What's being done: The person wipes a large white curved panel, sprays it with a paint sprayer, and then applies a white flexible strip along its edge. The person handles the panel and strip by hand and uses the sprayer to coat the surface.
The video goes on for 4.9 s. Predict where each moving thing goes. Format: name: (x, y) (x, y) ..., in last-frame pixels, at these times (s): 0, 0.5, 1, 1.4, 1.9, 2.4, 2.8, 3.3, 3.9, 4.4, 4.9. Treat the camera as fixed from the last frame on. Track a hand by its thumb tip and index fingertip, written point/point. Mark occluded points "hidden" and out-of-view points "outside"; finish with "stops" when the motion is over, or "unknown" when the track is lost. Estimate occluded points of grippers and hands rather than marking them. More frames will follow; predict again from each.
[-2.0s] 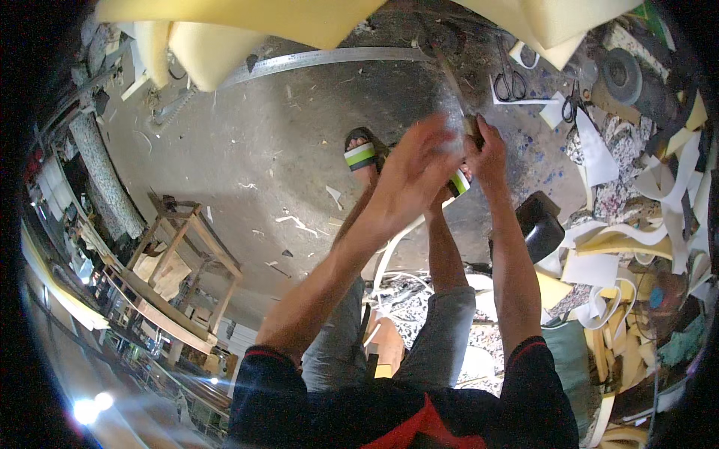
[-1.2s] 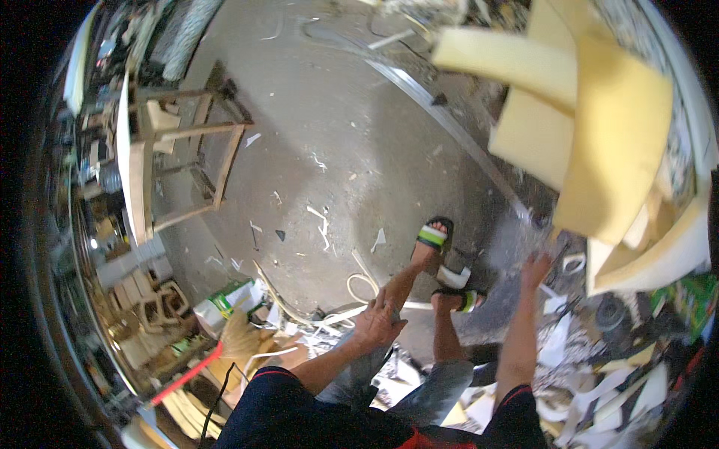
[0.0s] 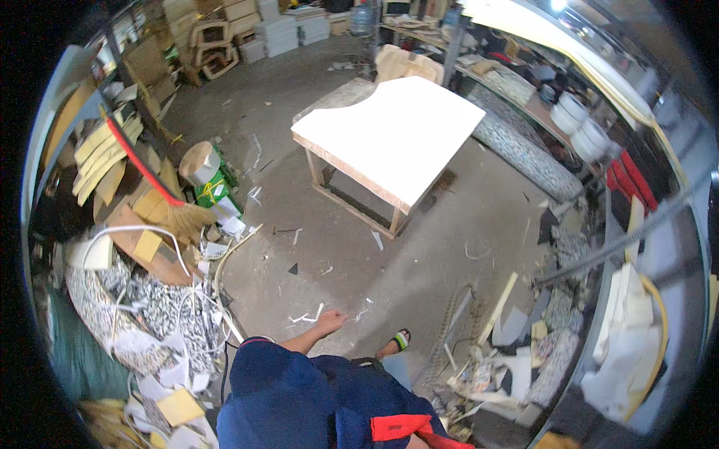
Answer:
white foam-covered curved wooden panel: (393, 137) (393, 137) (405, 133) (409, 122) (400, 136) (398, 132) (403, 94) (387, 63) (385, 77) (368, 71) (347, 77)
left hand: (347, 317)/(341, 317) (337, 288)/(335, 295) (327, 187)/(337, 201) (319, 192)/(330, 203) (321, 188)/(323, 208) (327, 171)/(324, 189) (317, 148)/(312, 173) (326, 95)/(279, 111) (283, 165)/(269, 168) (281, 117)/(270, 123) (267, 100)/(263, 118)
right hand: (428, 396)/(427, 398) (500, 273)/(500, 277) (497, 203)/(498, 209) (461, 98)/(465, 103) (435, 95)/(446, 100) (431, 91)/(444, 96) (450, 61)/(458, 70) (444, 46)/(438, 52) (440, 56)/(440, 62) (394, 92)/(398, 94) (367, 115)/(373, 109)

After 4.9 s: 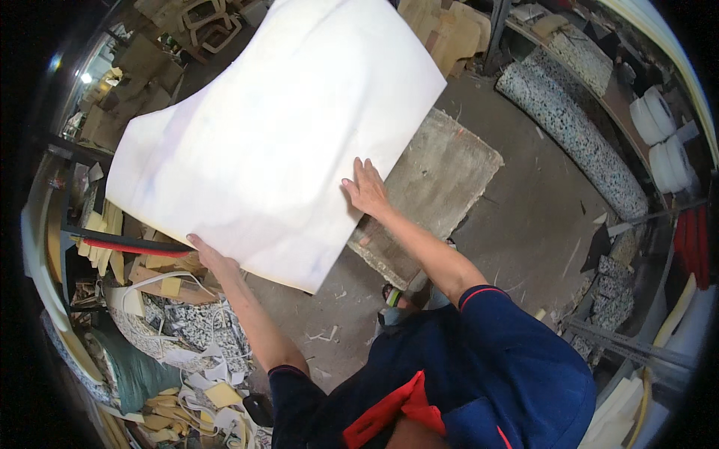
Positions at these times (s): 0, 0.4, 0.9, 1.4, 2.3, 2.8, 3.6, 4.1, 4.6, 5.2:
white foam-covered curved wooden panel: (286, 146) (332, 188) (341, 192) (341, 185) (341, 185) (341, 185) (341, 185) (341, 185) (341, 185) (333, 176)
left hand: (188, 233)/(203, 229) (266, 263)/(277, 255) (289, 272)/(280, 288) (304, 195)/(292, 195) (294, 193)/(286, 194) (387, 183)/(359, 172) (372, 227)/(344, 214) (332, 189)/(305, 186) (286, 235)/(264, 236) (240, 262)/(252, 256)
right hand: (345, 182)/(360, 158) (359, 197)/(373, 169) (333, 125)/(346, 101) (357, 247)/(337, 218) (324, 215)/(315, 187) (375, 136)/(382, 114) (378, 136)/(381, 114) (385, 137)/(387, 115) (378, 195)/(391, 171) (371, 254)/(392, 229)

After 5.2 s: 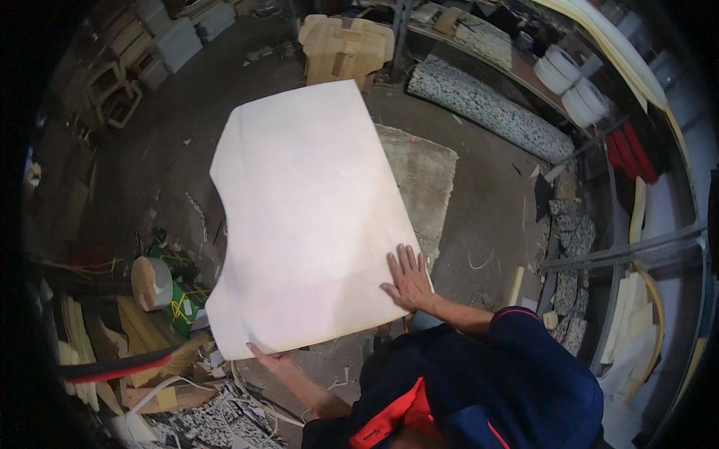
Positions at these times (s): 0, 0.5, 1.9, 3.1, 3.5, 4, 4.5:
white foam-covered curved wooden panel: (309, 219) (303, 203) (415, 257) (404, 230) (402, 218) (389, 218) (387, 248)
left hand: (246, 344)/(252, 333) (194, 327)/(183, 319) (421, 371)/(433, 372) (330, 352)/(331, 347) (336, 352)/(337, 349) (331, 338)/(336, 335) (377, 347)/(381, 338)
right hand: (382, 279)/(391, 249) (391, 271)/(401, 243) (498, 291)/(457, 291) (472, 126)/(476, 134) (463, 109)/(469, 114) (442, 118)/(452, 108) (519, 344)/(521, 337)

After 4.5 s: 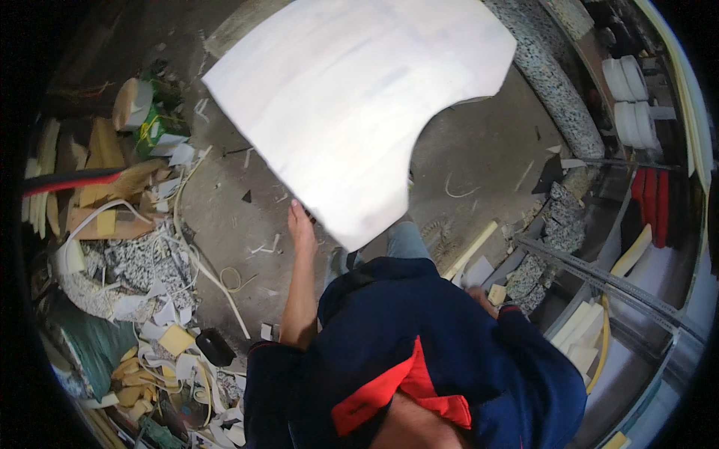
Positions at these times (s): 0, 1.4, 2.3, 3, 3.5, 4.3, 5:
white foam-covered curved wooden panel: (354, 101) (375, 56) stops
metal spray gun with canister: hidden (395, 340) (408, 318) (578, 203) (579, 85) outside outside
coiled air hose: hidden (420, 291) (411, 289) (535, 246) (565, 139) (533, 37) (514, 16)
left hand: (294, 199)/(306, 197) (348, 298)/(339, 278) (363, 295)/(357, 275) (443, 198)/(427, 190) (441, 193)/(428, 196) (501, 97)/(497, 107) (529, 67)/(527, 85)
right hand: (454, 294)/(460, 288) (357, 342)/(352, 343) (401, 331)/(397, 330) (578, 218)/(581, 217) (591, 95)/(588, 82) outside outside

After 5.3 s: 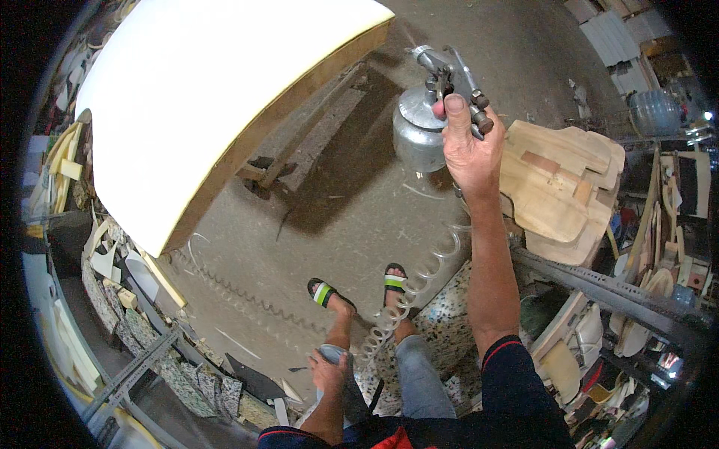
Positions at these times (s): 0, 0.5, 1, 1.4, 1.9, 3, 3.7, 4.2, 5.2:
metal spray gun with canister: (433, 112) (430, 128) (371, 185) (304, 249) (238, 308) (273, 276) (382, 184) (406, 165) (301, 284)
coiled air hose: (391, 318) (398, 320) (389, 331) (374, 346) (351, 361) (358, 350) (384, 332) (383, 329) (363, 357)
left hand: (346, 358)/(312, 350) (349, 358)/(316, 353) (350, 358)/(318, 353) (353, 358)/(320, 355) (357, 358)/(325, 358) (358, 357)/(326, 356) (354, 357)/(321, 353) (354, 358)/(321, 353) (359, 351)/(326, 349)
right hand: (442, 97)/(444, 109) (448, 100)/(448, 115) (408, 170)/(408, 173) (349, 268)/(362, 217) (273, 331)/(289, 265) (303, 278)/(316, 248) (407, 178)/(401, 184) (438, 144)/(423, 146) (346, 302)/(349, 268)

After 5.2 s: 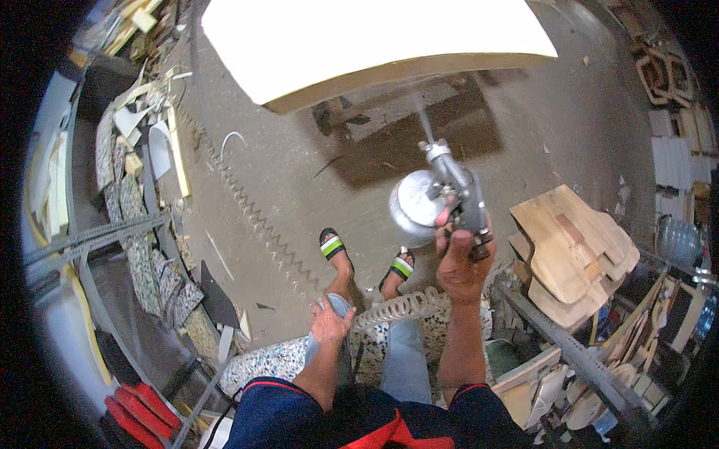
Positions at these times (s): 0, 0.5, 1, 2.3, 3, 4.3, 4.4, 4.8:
metal spray gun with canister: (433, 199) (332, 234) (240, 237) (139, 123) (142, 85) (168, 11) (168, 9) (158, 9)
coiled air hose: (382, 312) (275, 317) (219, 283) (141, 176) (145, 147) (149, 109) stops
left hand: (354, 312)/(321, 297) (309, 296)/(287, 271) (217, 217)/(213, 213) (170, 161)/(176, 136) (164, 163)/(169, 142) stops
right hand: (464, 231)/(448, 213) (340, 262)/(359, 243) (237, 255)/(253, 249) (114, 139)/(148, 144) (119, 97)/(150, 98) (159, 7)/(172, 17) (158, 7)/(177, 11) (145, 11)/(168, 12)

